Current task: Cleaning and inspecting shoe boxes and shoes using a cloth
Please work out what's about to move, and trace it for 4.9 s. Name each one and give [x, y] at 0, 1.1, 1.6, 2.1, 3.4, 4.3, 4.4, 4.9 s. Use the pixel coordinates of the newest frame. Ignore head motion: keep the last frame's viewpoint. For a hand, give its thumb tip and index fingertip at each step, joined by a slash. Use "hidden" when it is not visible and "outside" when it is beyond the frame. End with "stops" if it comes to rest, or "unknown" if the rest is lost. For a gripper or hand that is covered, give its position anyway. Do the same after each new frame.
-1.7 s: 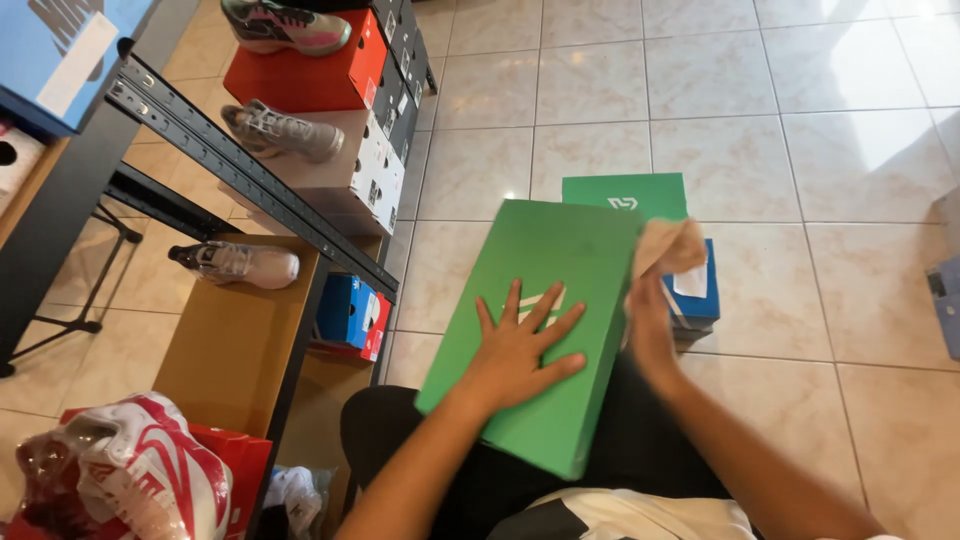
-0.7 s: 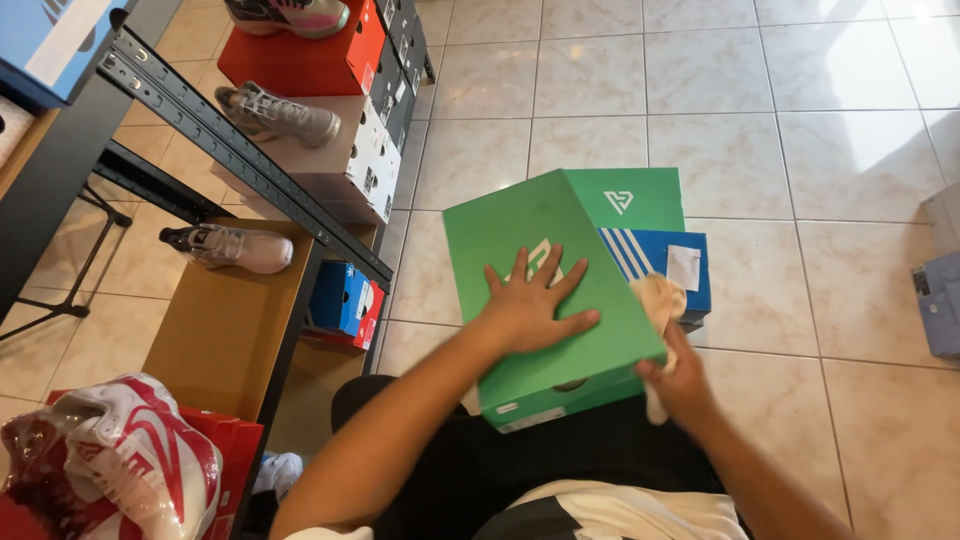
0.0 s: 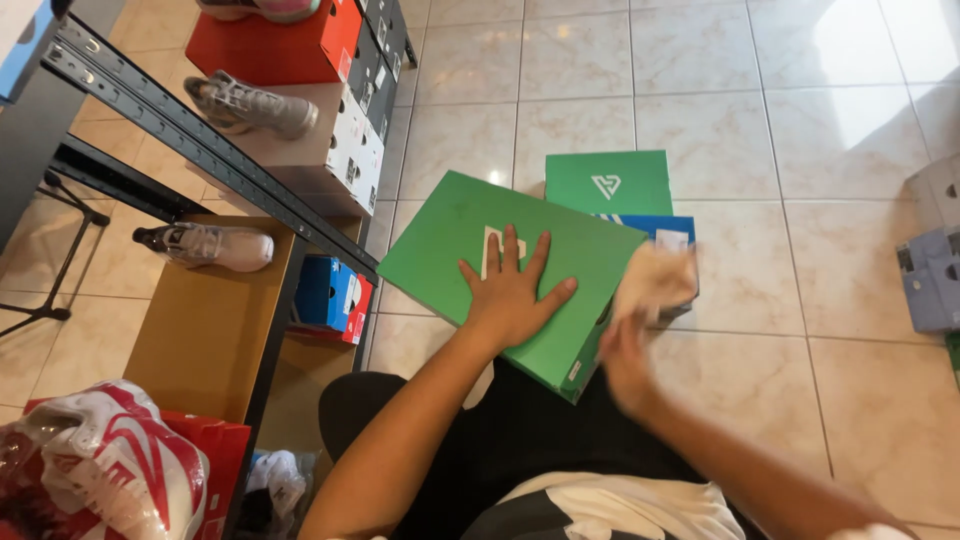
green shoe box with white logo: [513, 278] [576, 321] [526, 334] [478, 346] [479, 339] [593, 304] [607, 290] [615, 322]
beige cloth: [655, 282] [605, 238] [444, 292] [409, 178] [444, 177] [761, 352] [788, 369] [788, 410]
left hand: [574, 282]/[545, 237] [459, 356]/[503, 231] unknown
right hand: [611, 342]/[631, 305] [586, 329]/[581, 280] [444, 378]/[420, 327] [423, 267]/[418, 221] [451, 242]/[438, 204] [748, 281]/[712, 284] [749, 317]/[721, 315] [774, 334]/[715, 344]

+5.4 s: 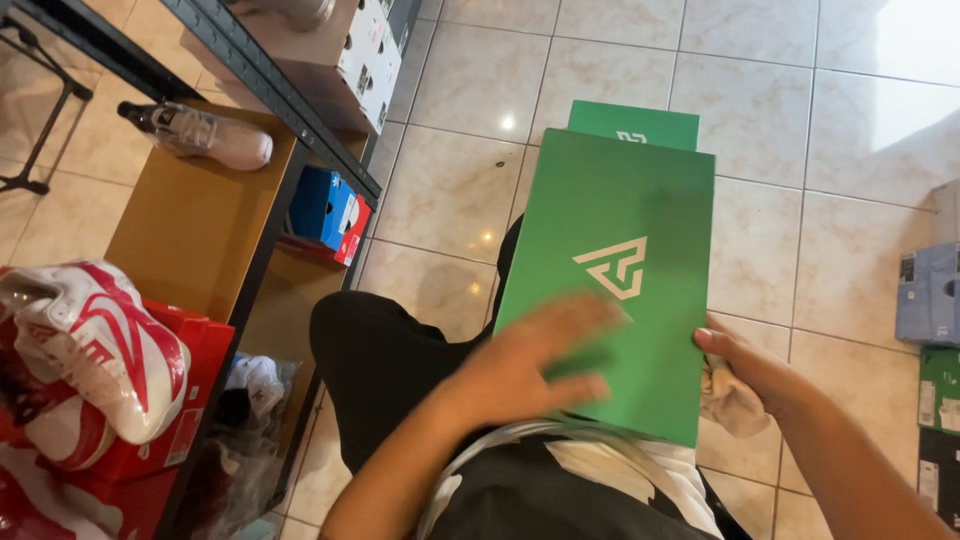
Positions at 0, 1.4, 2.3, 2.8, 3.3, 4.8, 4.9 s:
green shoe box with white logo: [612, 282] [337, 219] [389, 181] [248, 188] [189, 187] [166, 215] [166, 215]
beige cloth: [732, 399] [476, 304] [532, 284] [381, 223] [295, 215] [414, 165] [423, 140]
left hand: [601, 400]/[613, 319] [269, 321]/[232, 294] [332, 264]/[280, 246] [186, 260]/[181, 276] [206, 257]/[154, 251] [357, 159]/[316, 126] [405, 124]/[372, 91]
right hand: [699, 340]/[671, 322] [464, 242]/[443, 265] [529, 197]/[497, 219] [329, 156]/[340, 179] [240, 157]/[261, 189] [393, 126]/[382, 122] [424, 100]/[415, 91]

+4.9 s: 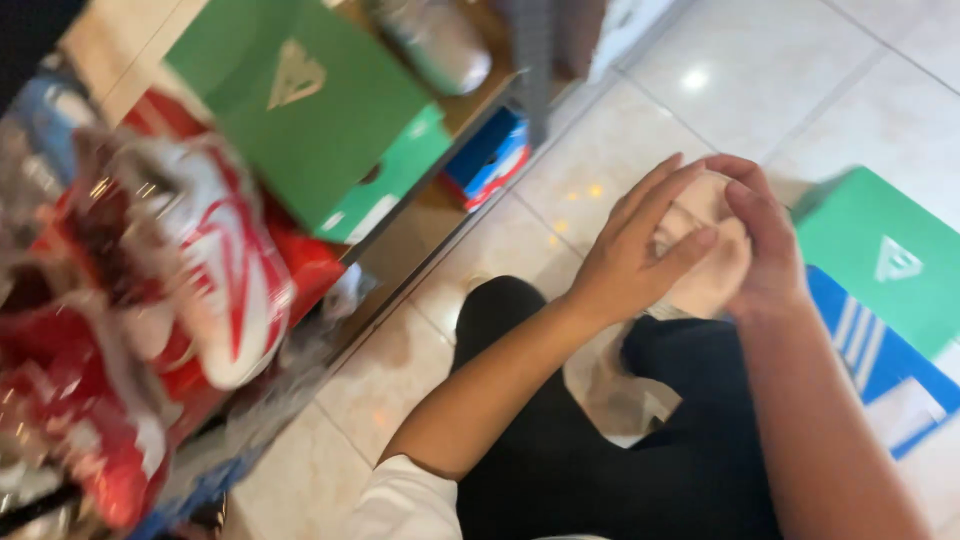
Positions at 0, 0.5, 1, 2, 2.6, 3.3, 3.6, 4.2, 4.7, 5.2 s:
green shoe box with white logo: [891, 258] [891, 258] [923, 248] [899, 326] [749, 504] [756, 490] [754, 494] [745, 478] [753, 468] [714, 452]
beige cloth: [705, 247] [911, 211] outside outside outside [675, 405] [821, 419] [829, 373] [607, 379] [676, 390]
left hand: [708, 235]/[691, 170] [879, 171]/[880, 149] [839, 217]/[797, 201] [734, 274]/[687, 264] [582, 484]/[574, 400] [576, 467]/[590, 380] [576, 476]/[580, 378] [560, 467]/[555, 373] [563, 456]/[570, 372] [556, 452]/[561, 366]
right hand: [734, 188]/[718, 156] [933, 193]/[959, 181] outside outside outside [657, 435]/[677, 352] [773, 441]/[791, 361] [791, 376]/[804, 326] [607, 463]/[593, 379] [648, 426]/[666, 348]

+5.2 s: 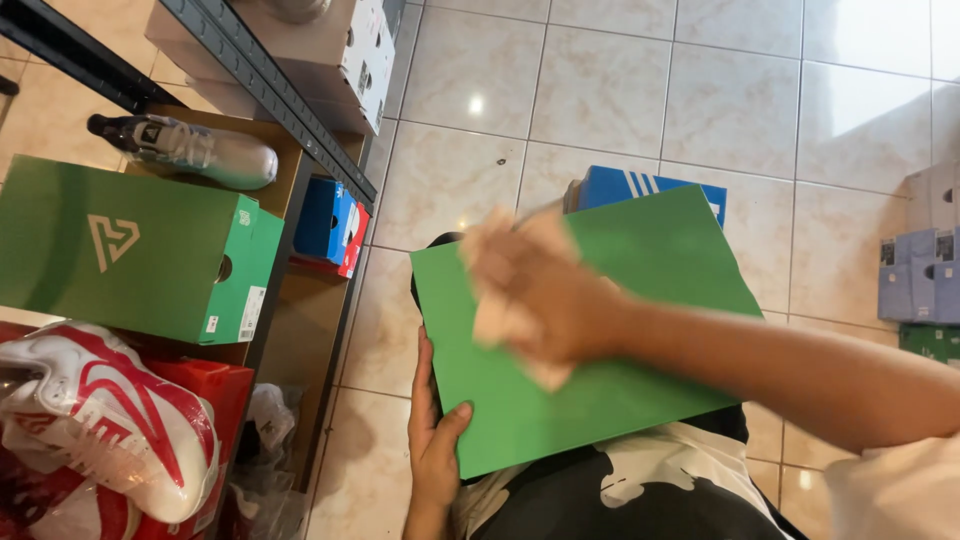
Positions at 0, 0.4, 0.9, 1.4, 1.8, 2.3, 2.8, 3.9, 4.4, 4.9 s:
green shoe box with white logo: [585, 330] [581, 322] [563, 314] [571, 315] [576, 314] [567, 318] [553, 249] [537, 232] [509, 223] [578, 284]
beige cloth: [518, 297] [665, 232] [720, 287] [751, 365] [748, 355] [712, 329] [690, 217] [649, 191] [631, 394] [499, 360]
left hand: [470, 414]/[433, 342] [461, 410]/[422, 336] [447, 409]/[411, 337] [457, 412]/[416, 340] [495, 333]/[471, 271] [489, 278]/[466, 250] [461, 250]/[429, 243] [444, 247]/[405, 243] [421, 250]/[382, 250] [482, 262]/[452, 237]
right hand: [520, 340]/[487, 269] [638, 292]/[628, 219] [697, 306]/[717, 239] [748, 342]/[731, 348] [749, 352]/[739, 310] [724, 321]/[738, 289] [632, 264]/[666, 219] [654, 209]/[611, 202] [645, 415]/[627, 399] [625, 318]/[627, 301]

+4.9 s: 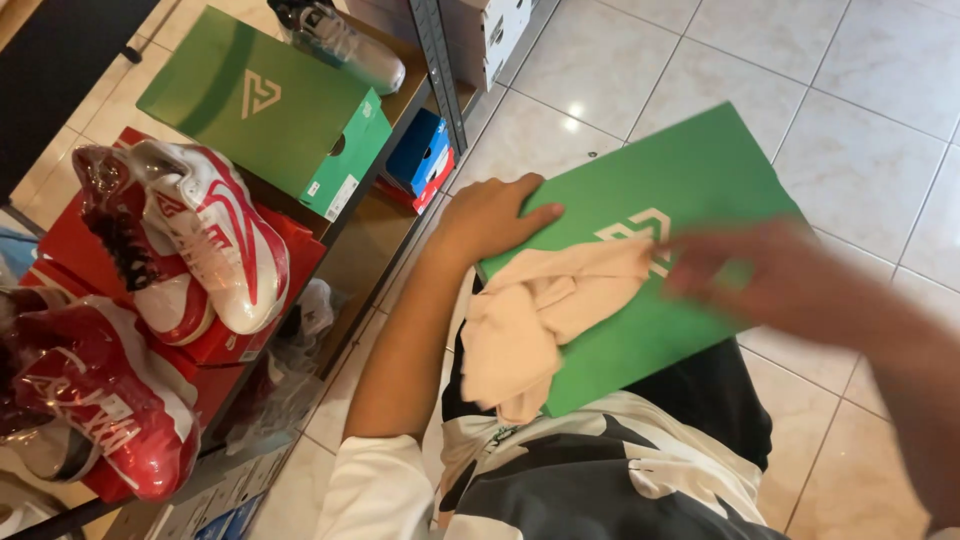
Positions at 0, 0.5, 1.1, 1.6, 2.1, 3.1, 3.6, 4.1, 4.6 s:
green shoe box with white logo: [638, 258] [656, 261] [675, 260] [649, 283] [598, 306] [639, 272] [690, 319] [784, 369] [696, 343]
beige cloth: [540, 312] [540, 312] [486, 214] [485, 207] [590, 188] [465, 184] [704, 490] [882, 506] [733, 335]
left hand: [556, 208]/[534, 185] [437, 251]/[426, 200] [521, 298]/[508, 264] [484, 192]/[495, 188] [686, 142]/[676, 182] [470, 224]/[476, 175] outside/[678, 536] [874, 535]/outside [557, 512]/[563, 490]
right hand: [678, 282]/[682, 276] [744, 226]/[758, 195] [754, 224]/[774, 189] [741, 250]/[758, 216] [702, 278]/[726, 234] [769, 261]/[796, 199] outside [952, 447]/[885, 321] [823, 386]/[792, 378]

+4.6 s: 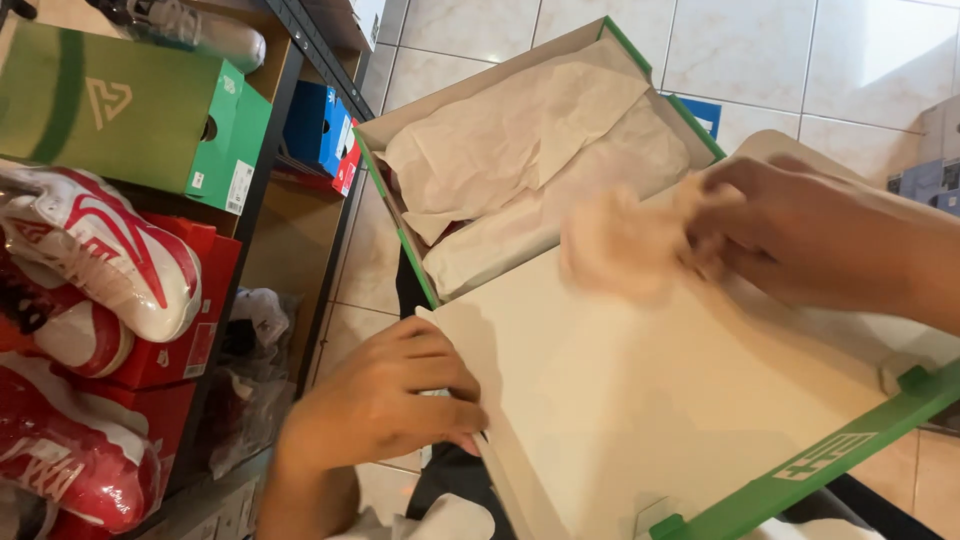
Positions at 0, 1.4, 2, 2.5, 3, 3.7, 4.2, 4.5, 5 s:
green shoe box with white logo: [578, 247] [575, 242] [576, 230] [595, 235] [550, 188] [576, 195] [573, 200] [591, 219] [591, 186]
beige cloth: [638, 240] [622, 352] [603, 343] [575, 320] [692, 261] [792, 210] [771, 223] [784, 258] [766, 292]
left hand: [481, 444]/[482, 422] [457, 446]/[452, 423] [461, 443]/[458, 424] [480, 456]/[471, 430] [419, 289]/[427, 271] [423, 235]/[399, 206] [417, 232]/[405, 195] [426, 233]/[416, 194] [311, 233]/[327, 191]
right hand: [717, 263]/[691, 264] [632, 463]/[608, 458] [619, 488]/[644, 477] [601, 467]/[604, 461] [909, 163]/[895, 163] [760, 169]/[743, 159] [713, 172]/[715, 197] [746, 208]/[730, 233] [738, 221]/[720, 219]

